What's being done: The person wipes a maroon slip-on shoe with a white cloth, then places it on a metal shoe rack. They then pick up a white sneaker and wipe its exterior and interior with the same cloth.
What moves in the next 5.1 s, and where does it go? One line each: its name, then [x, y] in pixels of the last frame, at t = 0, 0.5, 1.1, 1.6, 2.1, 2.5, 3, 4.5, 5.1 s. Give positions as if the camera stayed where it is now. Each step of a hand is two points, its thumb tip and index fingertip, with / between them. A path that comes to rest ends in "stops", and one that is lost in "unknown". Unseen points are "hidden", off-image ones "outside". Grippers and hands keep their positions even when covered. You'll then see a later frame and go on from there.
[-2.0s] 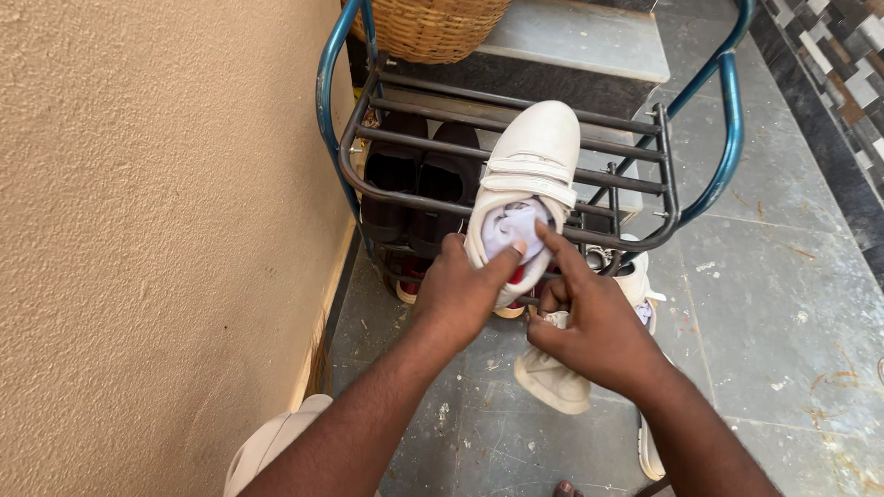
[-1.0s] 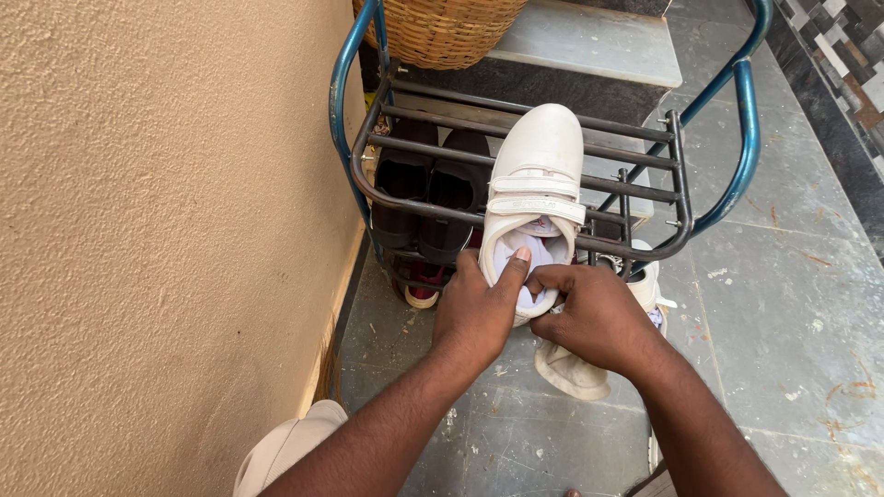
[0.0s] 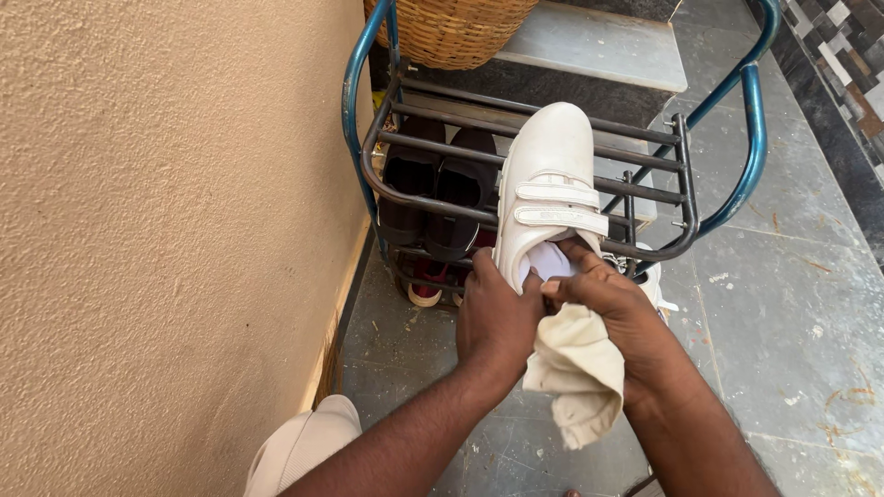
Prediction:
white velcro sneaker: [550, 207] [550, 212] [550, 231] [551, 222] [550, 223] [564, 211] [570, 219] [558, 237] [565, 247]
off-white cloth: [577, 370] [618, 359] [658, 349] [686, 268] [603, 252] [515, 273] [524, 249] [584, 300] [641, 219]
left hand: [538, 277]/[490, 255] [541, 256]/[501, 266] [547, 230]/[511, 263] [598, 314]/[484, 220] [528, 245]/[516, 222] [483, 231]/[514, 243] [490, 229]/[514, 237] [494, 246]/[507, 234] [527, 281]/[515, 241]
right hand: [555, 289]/[545, 247] [609, 277]/[559, 220] [655, 266]/[572, 216] [739, 224]/[700, 219] [606, 262]/[619, 234] [507, 326]/[511, 264] [546, 286]/[519, 265] [610, 298]/[583, 281] [651, 255]/[649, 225]

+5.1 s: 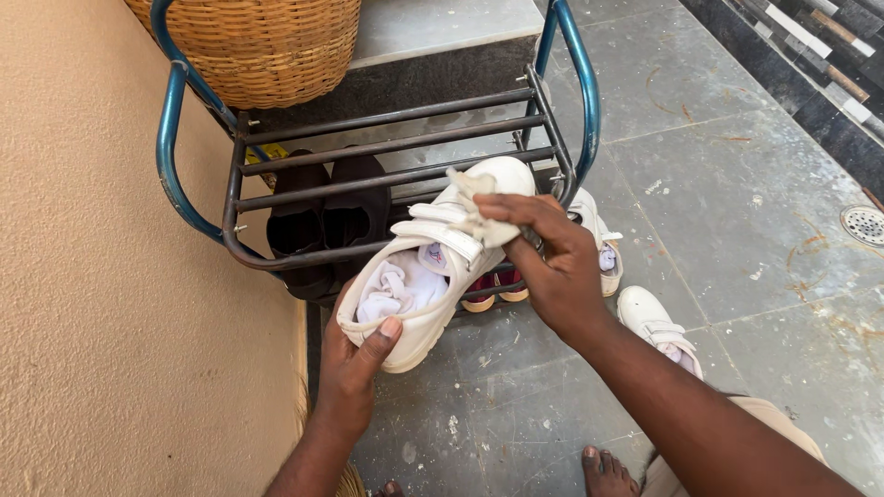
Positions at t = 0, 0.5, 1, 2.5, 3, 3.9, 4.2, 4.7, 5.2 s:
white velcro sneaker: [428, 262] [442, 261] [454, 255] [472, 259] [469, 283] [462, 269] [469, 283] [457, 264] [400, 244]
off-white cloth: [481, 210] [530, 170] [558, 183] [426, 336] [555, 165] [466, 369] [516, 254] [548, 176] [459, 278]
left hand: [393, 320]/[384, 273] [410, 317]/[384, 290] [439, 341]/[386, 272] [463, 351]/[362, 296] [468, 359]/[384, 298] [464, 347]/[364, 280] [482, 359]/[390, 275] [471, 350]/[374, 272] [408, 312]/[342, 280]
right hand: [508, 240]/[487, 215] [544, 193]/[540, 171] [556, 202]/[557, 188] [469, 340]/[423, 324] [565, 185]/[556, 161] [483, 393]/[443, 382] [511, 257]/[500, 239] [539, 209]/[541, 185] [470, 300]/[457, 268]

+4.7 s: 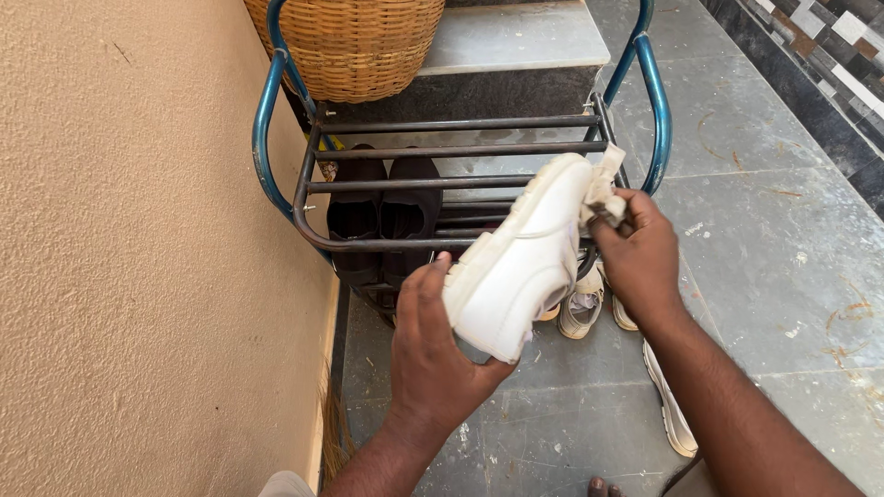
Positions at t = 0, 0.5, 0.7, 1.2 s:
white velcro sneaker: [518, 258] [461, 235] [465, 234] [471, 236]
off-white cloth: [605, 191] [508, 275] [498, 287] [531, 247]
left hand: [519, 342]/[442, 255] [461, 299]/[400, 261] [472, 318]/[422, 261] [487, 344]/[432, 288]
right hand: [592, 221]/[597, 198] [515, 298]/[507, 266] [484, 317]/[493, 288] [519, 274]/[517, 242]

